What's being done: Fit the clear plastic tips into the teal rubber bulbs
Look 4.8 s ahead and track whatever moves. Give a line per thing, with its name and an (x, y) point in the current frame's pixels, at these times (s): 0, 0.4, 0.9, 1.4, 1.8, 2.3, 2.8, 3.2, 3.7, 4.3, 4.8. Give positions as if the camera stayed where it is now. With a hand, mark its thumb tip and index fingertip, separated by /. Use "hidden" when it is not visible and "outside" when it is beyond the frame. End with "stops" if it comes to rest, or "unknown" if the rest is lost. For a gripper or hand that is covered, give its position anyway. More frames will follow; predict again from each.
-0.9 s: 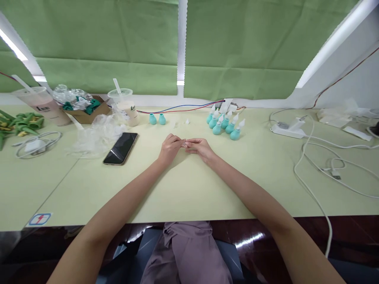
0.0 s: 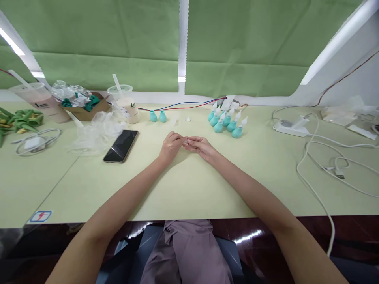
white plastic nozzle base: (187, 142) (187, 142) (187, 142) (187, 137) (197, 133) (197, 133) (197, 133) (191, 136) (190, 136) (190, 141) (191, 140)
clear plastic tip: hidden hidden hidden (175, 122) (175, 122) (175, 122) (176, 126) (183, 139) (186, 137) (186, 141) (187, 140)
left hand: (185, 140)/(188, 140) (184, 141)/(189, 140) (185, 140)/(188, 140) (186, 139)/(188, 135) (175, 137)/(176, 130) (171, 126)/(167, 121) (178, 128)/(175, 127) (185, 139)/(185, 139) (186, 138)/(185, 145) stops
right hand: (186, 141)/(186, 140) (186, 142)/(186, 142) (187, 141)/(187, 141) (190, 135)/(185, 136) (195, 133)/(195, 133) (196, 132)/(195, 132) (196, 131)/(196, 131) (192, 135)/(193, 134) (191, 137)/(191, 134) (189, 141)/(190, 141) (190, 140)/(190, 139)

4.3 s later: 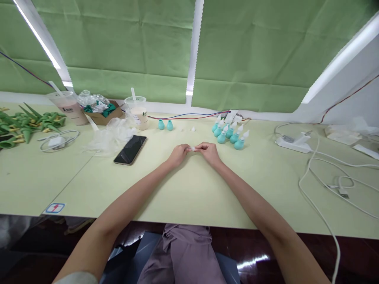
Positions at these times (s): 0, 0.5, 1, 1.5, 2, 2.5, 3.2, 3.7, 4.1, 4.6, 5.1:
white plastic nozzle base: (195, 149) (195, 148) (194, 147) (187, 141) (188, 144) (191, 148) (192, 147) stops
clear plastic tip: (191, 149) (192, 148) (189, 148) (182, 141) (183, 144) (187, 148) (188, 147) (189, 147) stops
left hand: (190, 149)/(192, 152) (191, 147)/(191, 153) (190, 149)/(190, 147) (182, 142)/(182, 142) (184, 146)/(185, 144) (188, 150)/(190, 148) (190, 148)/(191, 146) (193, 147)/(191, 145) (192, 145)/(191, 144) stops
right hand: (194, 149)/(195, 149) (194, 148)/(194, 147) (196, 145)/(195, 145) (186, 134)/(185, 131) (189, 134)/(189, 134) (191, 147)/(190, 147) (191, 147)/(190, 145) (191, 147)/(190, 146) (192, 145)/(188, 142) (194, 145)/(191, 142) (194, 144)/(191, 144)

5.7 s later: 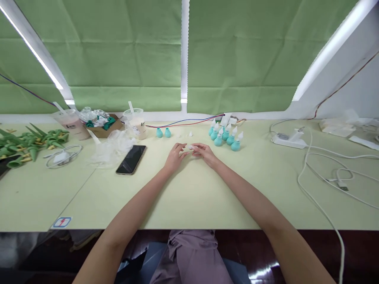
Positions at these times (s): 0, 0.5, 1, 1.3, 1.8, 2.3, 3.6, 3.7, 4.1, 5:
teal rubber bulb: (168, 133) (167, 133) (169, 130) (178, 150) (182, 154) (182, 157) (185, 150) (189, 149) (188, 150) (192, 146)
white plastic nozzle base: (191, 150) (195, 148) (195, 148) (194, 150) (190, 152) (188, 156) (191, 146) (194, 143) (191, 143) (195, 140)
clear plastic tip: hidden hidden hidden hidden (194, 152) (192, 156) (194, 142) (197, 139) (193, 139) (197, 136)
left hand: (187, 152)/(187, 145) (168, 132)/(166, 130) (169, 129)/(167, 127) (182, 150)/(183, 147) (187, 156)/(186, 154) (188, 158)/(187, 157) (176, 146)/(178, 146) (173, 144)/(174, 144) (163, 140)/(165, 142) (167, 142)/(169, 143)
right hand: (193, 148)/(192, 145) (196, 143)/(192, 143) (194, 147)/(192, 144) (193, 148)/(192, 146) (189, 154)/(189, 151) (188, 157)/(187, 155) (183, 155)/(183, 147) (186, 152)/(187, 148) (186, 153)/(186, 149) (189, 148)/(191, 145)

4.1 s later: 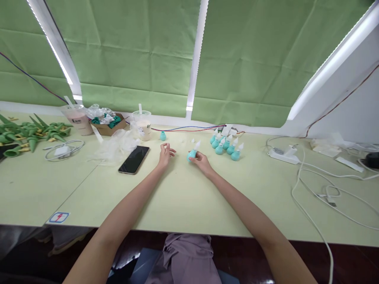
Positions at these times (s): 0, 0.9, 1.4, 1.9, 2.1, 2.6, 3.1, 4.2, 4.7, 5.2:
teal rubber bulb: (192, 155) (196, 151) (204, 137) stops
white plastic nozzle base: (196, 148) (199, 145) (206, 132) stops
white plastic nozzle base: (193, 140) (193, 140) (193, 140) (193, 140) (193, 140) (191, 140) (174, 148) (183, 155) (185, 159) (186, 158)
clear plastic tip: (198, 144) (201, 142) (207, 129) stops
left hand: (168, 143)/(169, 145) (172, 145)/(173, 147) (172, 145)/(172, 147) (173, 146)/(174, 149) (173, 147)/(174, 149) (174, 148)/(174, 148) (175, 147)/(174, 145) (184, 159)/(184, 154) (185, 160)/(184, 158) (186, 158)/(186, 158)
right hand: (190, 158)/(189, 154) (192, 153)/(194, 151) (203, 139)/(205, 135) (203, 140)/(209, 132) (199, 139)/(199, 131) (193, 142)/(190, 144) (176, 151)/(175, 151) (187, 153)/(186, 153) (185, 158)/(186, 158) (187, 156)/(187, 157)

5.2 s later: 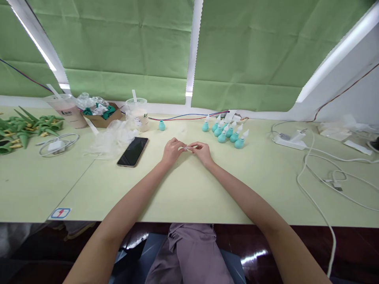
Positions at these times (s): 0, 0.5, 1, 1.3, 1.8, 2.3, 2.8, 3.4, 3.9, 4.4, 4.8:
white plastic nozzle base: (187, 148) (190, 149) (190, 150) (189, 146) (190, 145) (198, 139) (197, 138) (192, 143) (190, 146) (193, 150) (192, 149)
clear plastic tip: (183, 130) (183, 130) (183, 130) (183, 130) (183, 130) (183, 130) (180, 127) (188, 145) (187, 147) (189, 151) (189, 149)
left hand: (187, 148)/(187, 148) (190, 149)/(190, 150) (190, 151)/(191, 153) (189, 145)/(189, 146) (191, 146)/(192, 142) (178, 137)/(175, 131) (182, 127)/(181, 126) (189, 147)/(188, 145) (188, 149)/(187, 149) (190, 152)/(190, 151) (189, 152)/(190, 151)
right hand: (188, 146)/(188, 147) (191, 148)/(189, 146) (192, 149)/(191, 149) (192, 145)/(190, 144) (194, 146)/(190, 145) (200, 138)/(199, 138) (201, 137)/(198, 137) (195, 142)/(194, 141) (193, 145)/(191, 144) (193, 149)/(192, 149) (192, 150)/(191, 148)

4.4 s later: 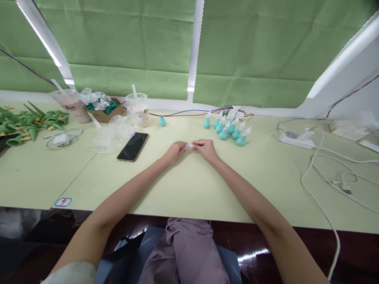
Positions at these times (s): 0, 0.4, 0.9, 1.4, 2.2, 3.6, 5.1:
teal rubber bulb: (162, 121) (162, 121) (162, 121) (162, 121) (162, 121) (162, 121) (172, 122)
white plastic nozzle base: (192, 146) (191, 145) (186, 142) (186, 144) (188, 147) (190, 145) (196, 138)
clear plastic tip: (188, 147) (188, 145) (180, 142) (181, 143) (183, 146) (186, 144) hidden
left hand: (188, 148)/(189, 147) (188, 148)/(189, 147) (181, 144)/(181, 142) (183, 145)/(184, 143) (188, 148)/(188, 146) (187, 143)/(189, 142) (175, 125)/(175, 122)
right hand: (191, 145)/(191, 145) (190, 146)/(190, 144) (189, 129)/(186, 126) (184, 131)/(184, 131) (188, 146)/(187, 146) (190, 144)/(188, 142) (197, 137)/(196, 135)

